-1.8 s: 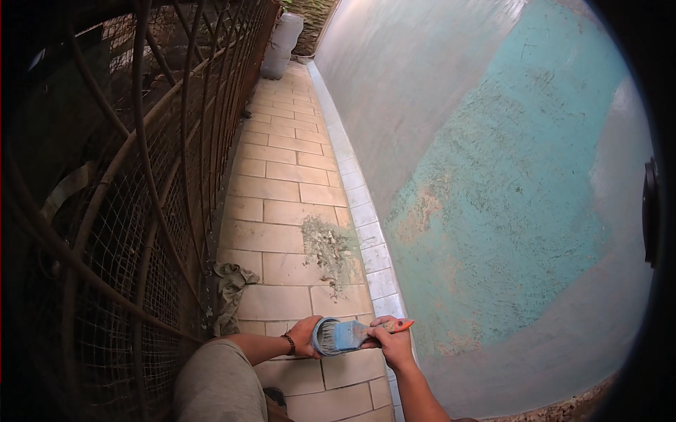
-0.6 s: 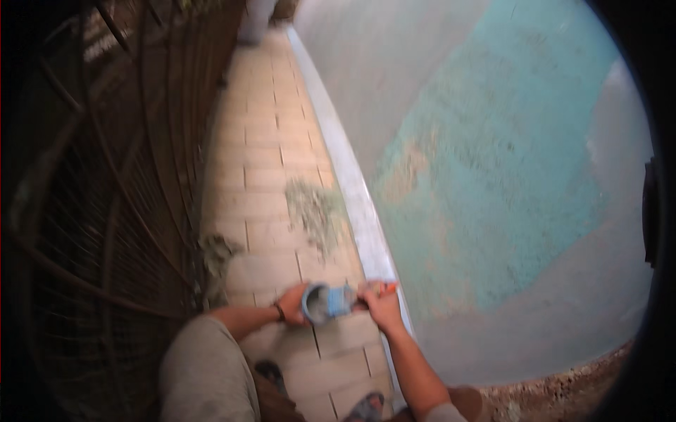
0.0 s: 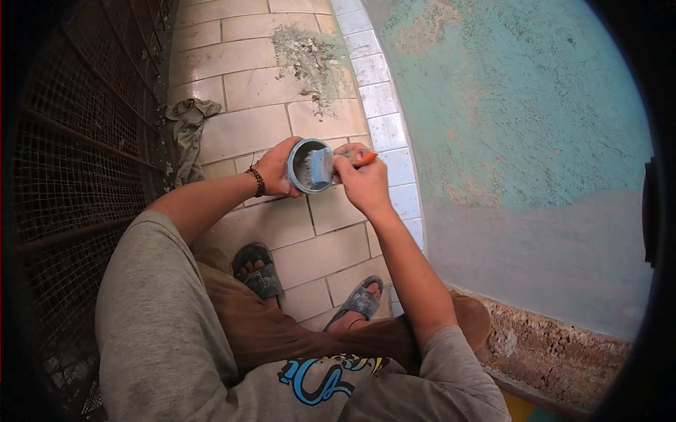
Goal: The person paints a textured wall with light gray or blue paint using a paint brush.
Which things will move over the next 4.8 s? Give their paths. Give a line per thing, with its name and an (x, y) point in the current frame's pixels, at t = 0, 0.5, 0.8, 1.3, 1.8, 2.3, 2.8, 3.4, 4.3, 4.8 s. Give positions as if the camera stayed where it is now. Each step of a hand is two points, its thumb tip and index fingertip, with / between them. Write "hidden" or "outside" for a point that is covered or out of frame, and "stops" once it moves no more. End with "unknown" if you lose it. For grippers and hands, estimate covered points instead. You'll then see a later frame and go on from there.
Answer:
blue paint brush with orange-tipped handle: (332, 165) (320, 162) (332, 163) (335, 153) (336, 145) (345, 149) (336, 140) (332, 137) (336, 144) (386, 156)
small blue paint can: (311, 166) (311, 164) (313, 163) (321, 162) (323, 159) (328, 157) (327, 156) (324, 153) stops
left hand: (301, 192)/(308, 147) (302, 190)/(309, 142) (304, 188)/(311, 142) (310, 186)/(316, 144) (310, 184)/(317, 141) (315, 182)/(320, 141) (315, 182)/(317, 140) (316, 181)/(315, 138) (318, 180)/(317, 139) (312, 183)/(315, 138)
right hand: (338, 157)/(338, 158) (319, 158)/(321, 155) (332, 161)/(336, 158) (330, 154)/(337, 148) (331, 148)/(339, 142) (344, 144)/(350, 144) (330, 144)/(337, 137) (329, 139)/(333, 137) (335, 148)/(334, 148) (402, 156)/(397, 148)

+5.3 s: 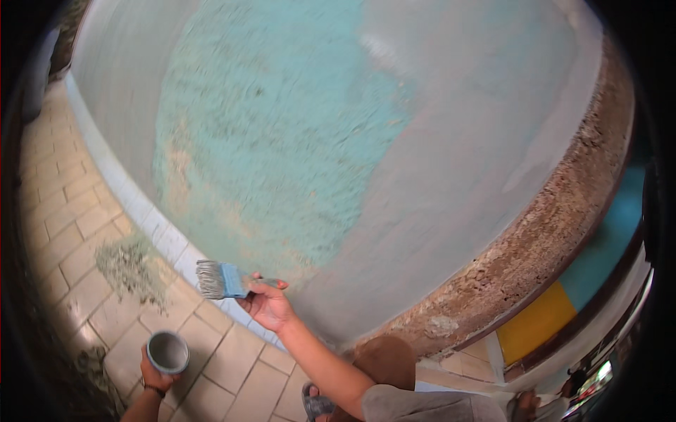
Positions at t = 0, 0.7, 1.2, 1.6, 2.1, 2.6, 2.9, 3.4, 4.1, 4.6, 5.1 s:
blue paint brush with orange-tipped handle: (241, 282) (367, 49) (278, 197) (306, 115) (361, 42) (378, 106) (305, 227) (351, 174) (296, 269) (276, 244) (289, 172)
left hand: (150, 347)/(160, 342) (159, 382)/(135, 348) (154, 379)/(135, 353) (147, 366)/(132, 350) (130, 358)/(124, 348) (126, 356)/(119, 346) (126, 345)/(123, 337) (120, 350)/(114, 342) stops
right hand: (252, 284)/(251, 273) (362, 53)/(359, 40) (278, 204)/(270, 194) (298, 128)/(293, 125) (355, 57)/(357, 49) (365, 120)/(362, 112) (309, 227)/(305, 222) (347, 188)/(346, 184) (310, 266)/(306, 263) (297, 234)/(288, 230) (302, 153)/(300, 151)

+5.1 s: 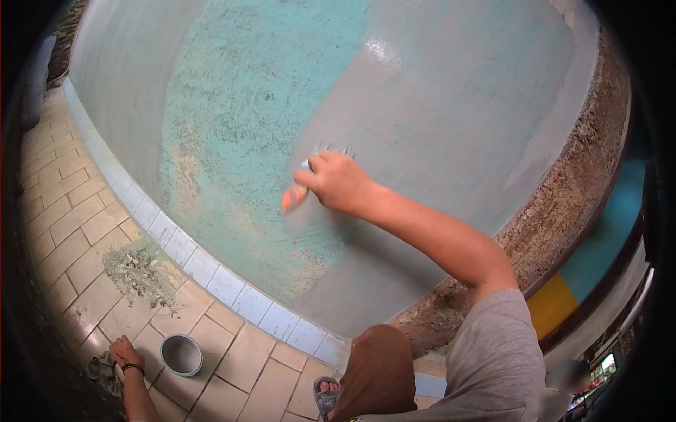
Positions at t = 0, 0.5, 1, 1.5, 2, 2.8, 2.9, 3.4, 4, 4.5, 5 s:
blue paint brush with orange-tipped handle: (306, 175) (280, 165) (272, 213) (272, 238) (265, 233) (374, 219) (371, 229) (353, 225) (305, 257) (280, 260) (307, 290)
left hand: (131, 353)/(126, 345) (128, 350)/(124, 343) (129, 346)/(125, 339) (126, 348)/(123, 341) (127, 343)/(123, 336) (120, 348)/(116, 339) (120, 348)/(116, 339) (122, 339)/(120, 331) (127, 334)/(125, 327) stops
right hand: (318, 157)/(316, 155) (280, 161)/(275, 162) (267, 220)/(264, 218) (266, 245)/(262, 242) (258, 244)/(257, 242) (359, 239)/(363, 239) (359, 242)/(364, 242) (350, 232)/(347, 230) (293, 270)/(294, 269) (270, 268)/(268, 267) (308, 292)/(304, 293)

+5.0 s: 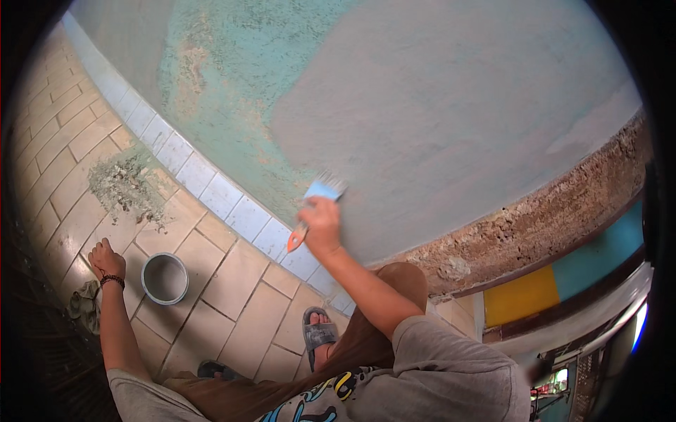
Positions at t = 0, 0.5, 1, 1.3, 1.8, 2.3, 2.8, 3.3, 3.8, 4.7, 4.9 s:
blue paint brush with orange-tipped handle: (314, 208) (315, 217) (301, 217) (332, 189) (206, 242) (167, 270) (167, 261) (188, 245) (186, 245) (194, 242) (190, 240)
small blue paint can: (165, 279) (165, 279) (165, 279) (165, 279) (165, 279) (165, 279) (167, 277) (182, 260) (184, 255) stops
left hand: (109, 256)/(107, 248) (106, 257)/(104, 249) (109, 252)/(107, 243) (102, 260)/(100, 250) (125, 295)/(120, 268) (161, 318)/(139, 269) (189, 306)/(155, 258) (193, 281)/(170, 247) (199, 277)/(173, 243) stops
right hand: (315, 211)/(311, 211) (307, 224)/(303, 221) (302, 218)/(299, 218) (327, 189)/(329, 189) (192, 238)/(197, 236) (163, 278)/(162, 268) (167, 267)/(164, 257) (184, 246)/(183, 239) (185, 246)/(186, 240) (195, 247)/(192, 241) (193, 245)/(190, 239)

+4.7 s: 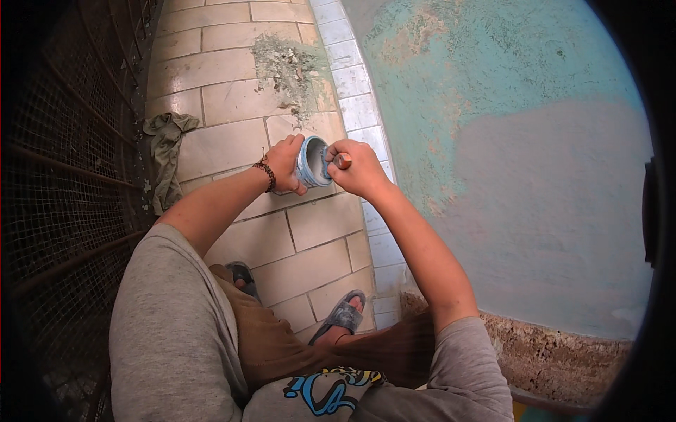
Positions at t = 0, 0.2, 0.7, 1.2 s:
blue paint brush with orange-tipped handle: (334, 161) (329, 158) (356, 156) (411, 182)
small blue paint can: (312, 162) (312, 161) (312, 161) (282, 162)
left hand: (301, 191)/(303, 146) (305, 188)/(305, 145) (297, 187)/(302, 143) (265, 191)/(269, 141)
right hand: (331, 166)/(333, 160) (328, 164)/(329, 156) (355, 162)/(356, 155) (418, 185)/(422, 181)

